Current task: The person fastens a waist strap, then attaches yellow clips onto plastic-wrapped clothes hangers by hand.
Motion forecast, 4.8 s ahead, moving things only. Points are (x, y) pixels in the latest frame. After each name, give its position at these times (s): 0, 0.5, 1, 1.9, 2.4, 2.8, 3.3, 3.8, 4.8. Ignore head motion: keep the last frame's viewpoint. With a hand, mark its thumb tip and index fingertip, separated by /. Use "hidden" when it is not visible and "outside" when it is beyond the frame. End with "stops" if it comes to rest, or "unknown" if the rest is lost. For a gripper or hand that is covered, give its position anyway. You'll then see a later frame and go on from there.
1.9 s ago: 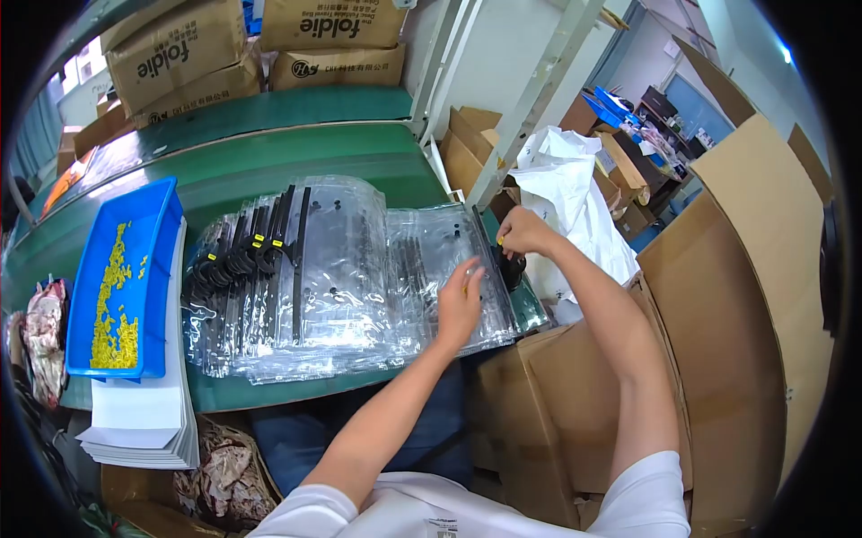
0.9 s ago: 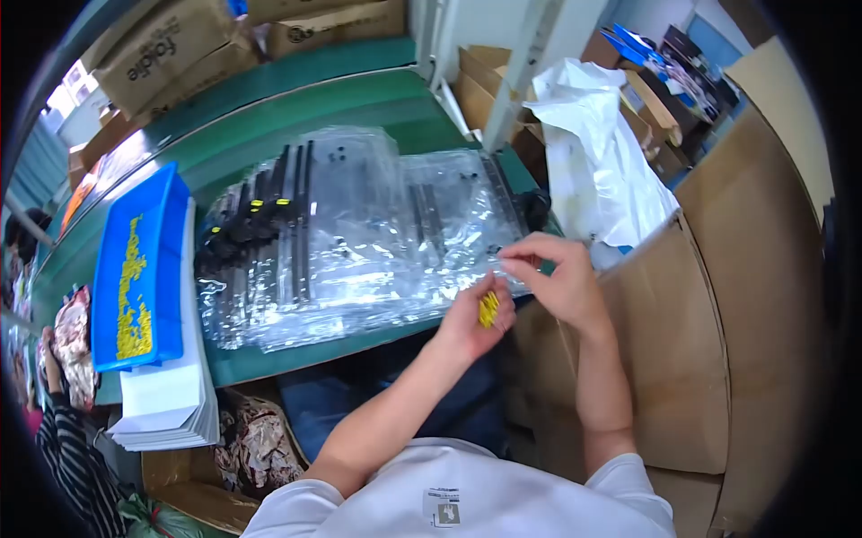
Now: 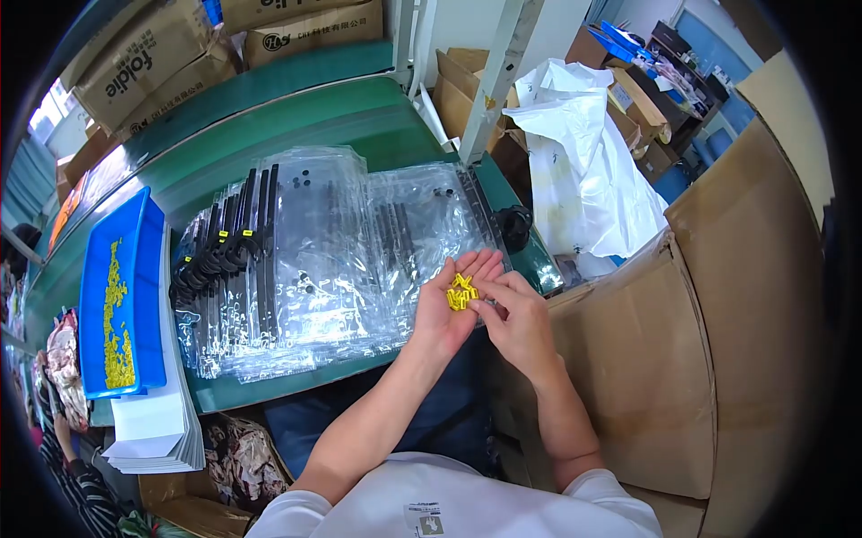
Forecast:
handful of yellow clips: (461, 292) (466, 279) hidden hidden hidden hidden hidden (435, 353) (451, 331)
clear bag with black hanger: (434, 231) (434, 231) (434, 231) (434, 231) (434, 231) (434, 231) (440, 230) (420, 235) (316, 244)
small yellow clip: hidden (520, 273) (527, 216) hidden hidden (504, 209) (509, 209) (435, 123) (241, 229)
left hand: (454, 259)/(474, 254) (453, 246)/(468, 248) (504, 222)/(495, 212) (496, 230)/(491, 216) (495, 229)/(490, 215) (496, 230)/(488, 220) (494, 225)/(483, 216) (448, 335)/(455, 324) (442, 291)/(458, 305)
right hand: (485, 304)/(480, 286) (526, 282)/(522, 264) (536, 223)/(533, 213) (508, 196)/(508, 198) (507, 206)/(502, 208) (509, 214)/(509, 205) (508, 214)/(512, 208) (426, 128)/(413, 129) (476, 365)/(477, 350)

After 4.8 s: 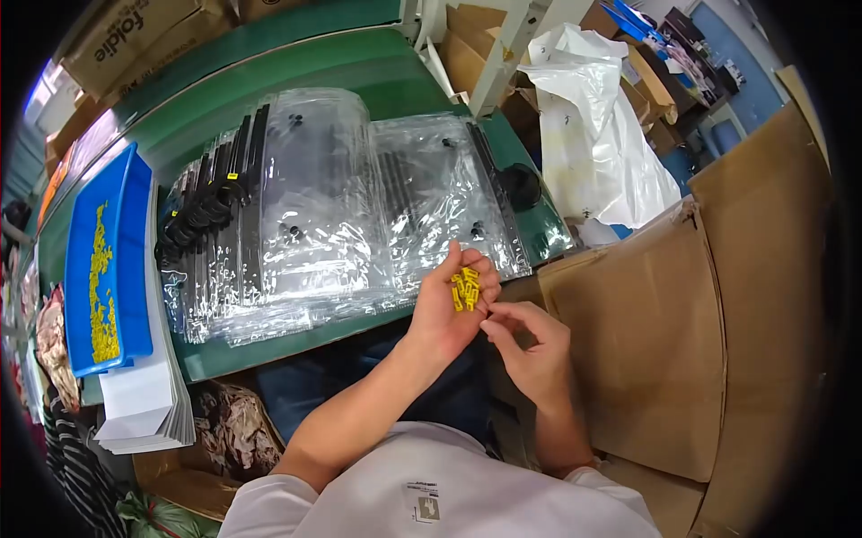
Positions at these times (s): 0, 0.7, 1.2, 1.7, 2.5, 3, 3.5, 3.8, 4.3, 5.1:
clear bag with black hanger: (442, 202) (442, 202) (442, 202) (442, 202) (442, 202) (442, 202) (442, 202) (442, 202) (433, 177) (329, 190)
small yellow clip: hidden hidden (481, 300) (494, 293) (527, 155) hidden hidden hidden hidden (258, 163)
left hand: (456, 243)/(474, 258) (448, 240)/(473, 256) (438, 236)/(466, 251) (450, 230)/(473, 244) (501, 190)/(495, 173) (497, 190)/(491, 172) (495, 198)/(488, 196) (498, 188)/(492, 180) (490, 176)/(490, 170) (472, 282)/(479, 292)
right hand: (492, 326)/(495, 309) (477, 307)/(478, 298) (489, 300)/(492, 288) (509, 297)/(509, 285) (540, 159)/(536, 155) (511, 156)/(508, 159) (508, 168)/(507, 160) (517, 166)/(513, 162) (518, 155)/(521, 152) (398, 188)/(389, 169)

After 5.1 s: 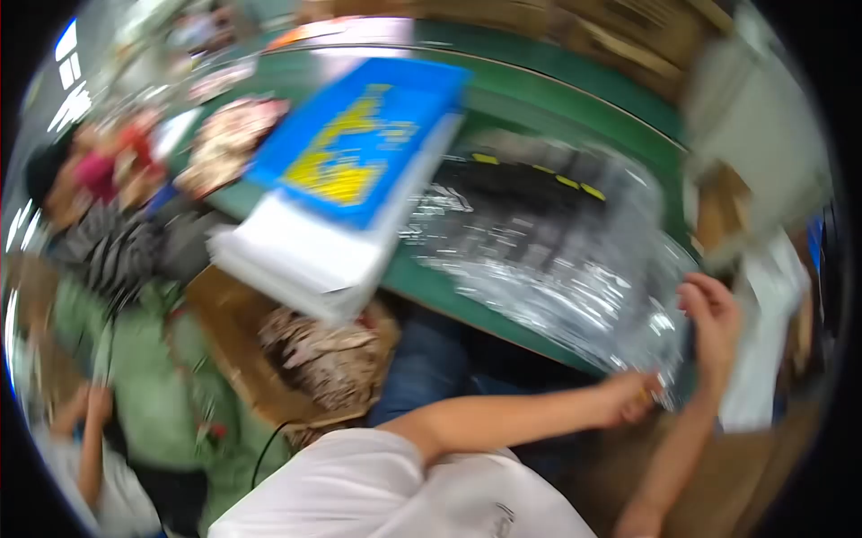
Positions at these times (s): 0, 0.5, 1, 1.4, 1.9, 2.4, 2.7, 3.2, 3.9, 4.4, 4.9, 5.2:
handful of yellow clips: (642, 395) (651, 369) (652, 369) hidden hidden hidden hidden hidden hidden hidden hidden hidden
clear bag with black hanger: hidden (670, 305) (670, 305) (670, 305) (670, 305) (670, 305) (670, 305) (670, 305) (675, 309) (614, 266) (629, 260) (629, 260)
small yellow clip: hidden hidden (638, 384) (686, 387) (716, 327) hidden hidden hidden hidden (591, 189) (600, 199) (600, 199)
left hand: (654, 382)/(653, 391) (663, 341)/(673, 354) (662, 338)/(674, 352) (698, 328)/(700, 343) (696, 339)/(698, 326) (695, 336)/(697, 322) (695, 337)/(696, 322) (692, 338)/(693, 326) (687, 337)/(690, 329) (634, 394)/(629, 413) (654, 374)/(660, 393) (656, 382)/(662, 400)
right hand: (690, 295)/(688, 279) (663, 398)/(671, 388) (655, 391)/(665, 378) (698, 391)/(703, 381) (727, 338)/(729, 330) (713, 321)/(710, 325) (712, 327)/(708, 330) (712, 329)/(716, 327) (727, 300)/(725, 304) (614, 192)/(612, 188) (650, 406)/(651, 399) (647, 408)/(653, 397)

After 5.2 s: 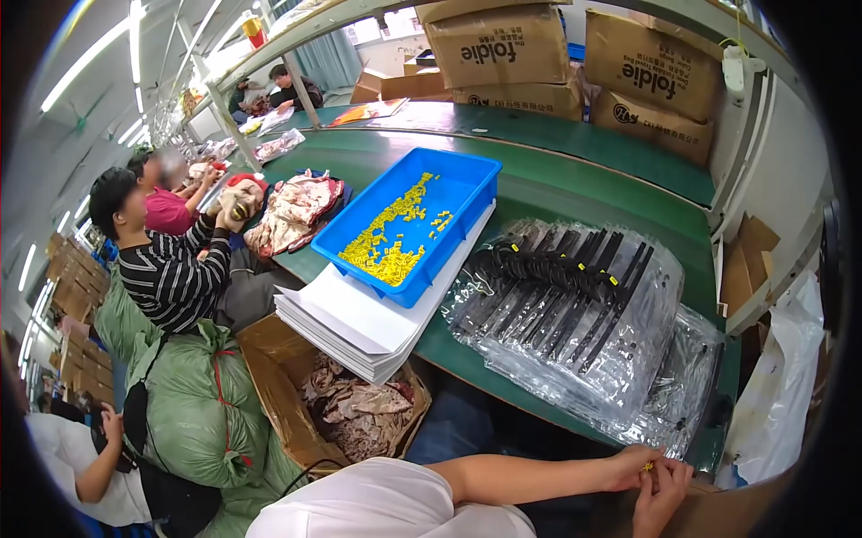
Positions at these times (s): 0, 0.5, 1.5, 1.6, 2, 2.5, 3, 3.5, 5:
clear bag with black hanger: (687, 379) (687, 379) (687, 379) (687, 379) (687, 379) (687, 379) (687, 379) (687, 379) (635, 341)
left hand: (666, 447)/(671, 465) (664, 452)/(667, 461) (668, 452)/(664, 469) (690, 438)/(688, 452) (714, 406)/(714, 391) (709, 407)/(713, 387) (709, 408)/(712, 385) (698, 407)/(697, 395) (615, 485)/(615, 491)
right hand: (650, 472)/(657, 462) (656, 459)/(660, 454) (677, 477)/(682, 472) (704, 464)/(709, 457) (748, 396)/(747, 392) (740, 383)/(736, 383) (728, 390)/(724, 392) (727, 395)/(730, 393) (658, 250)/(660, 263)

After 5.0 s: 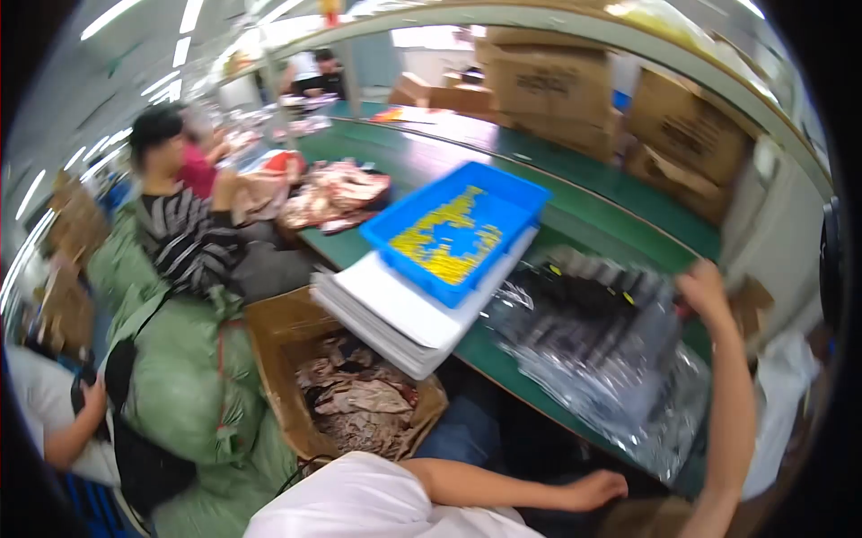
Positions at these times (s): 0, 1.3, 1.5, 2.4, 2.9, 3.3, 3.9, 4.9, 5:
clear bag with black hanger: (653, 363) (669, 419) (667, 410) (636, 371) (649, 355) stops
left hand: (623, 490)/(621, 496) (649, 490)/(665, 470) (658, 495)/(678, 474) (662, 476)/(671, 462) (691, 431)/(692, 446) (690, 429)/(690, 448) (690, 445)/(686, 464) (702, 434)/(704, 424) (700, 436)/(703, 424)
right hand: (684, 289)/(684, 299) (726, 406)/(720, 411) (729, 396)/(724, 403) (671, 298)/(668, 304) (696, 456)/(699, 448) (686, 455)/(689, 446) (697, 457)/(699, 455) (729, 445)/(730, 440) (729, 440)/(729, 434)

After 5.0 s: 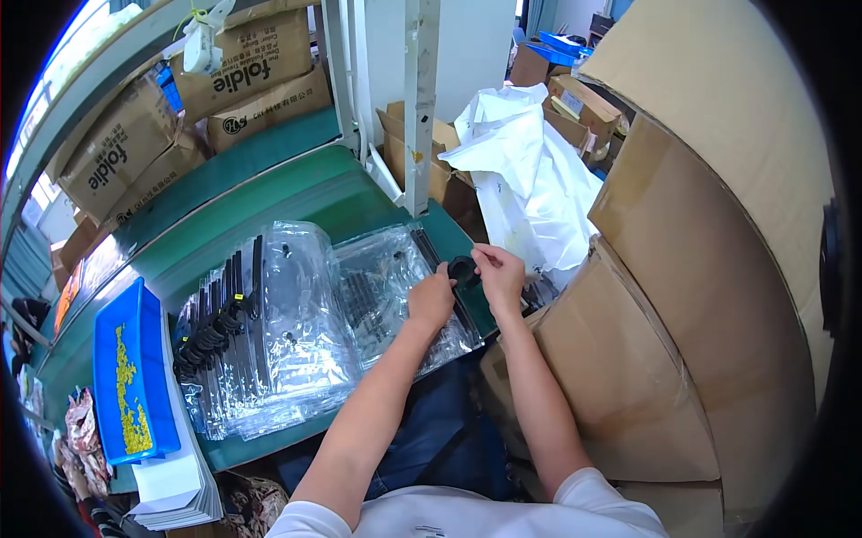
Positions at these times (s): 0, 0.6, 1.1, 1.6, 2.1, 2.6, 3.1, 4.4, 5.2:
clear bag with black hanger: (391, 292) (391, 292) (391, 292) (391, 292) (398, 278) (375, 278) (304, 313) stops
small yellow clip: hidden hidden hidden hidden hidden (357, 194) (245, 296) stops
left hand: (450, 282)/(442, 269) (447, 284)/(438, 270) (448, 286)/(437, 270) (445, 285)/(433, 268) (445, 286)/(437, 273) (364, 387)/(372, 371) (393, 373)/(407, 388) (428, 355)/(441, 358) (430, 274)/(436, 275)
right hand: (480, 257)/(475, 252) (453, 250)/(456, 255) (454, 260)/(450, 265) (460, 264)/(461, 260) (457, 256)/(462, 251) (344, 204)/(349, 210) (268, 326)/(270, 315) (432, 388)/(423, 382) (479, 304)/(475, 289)

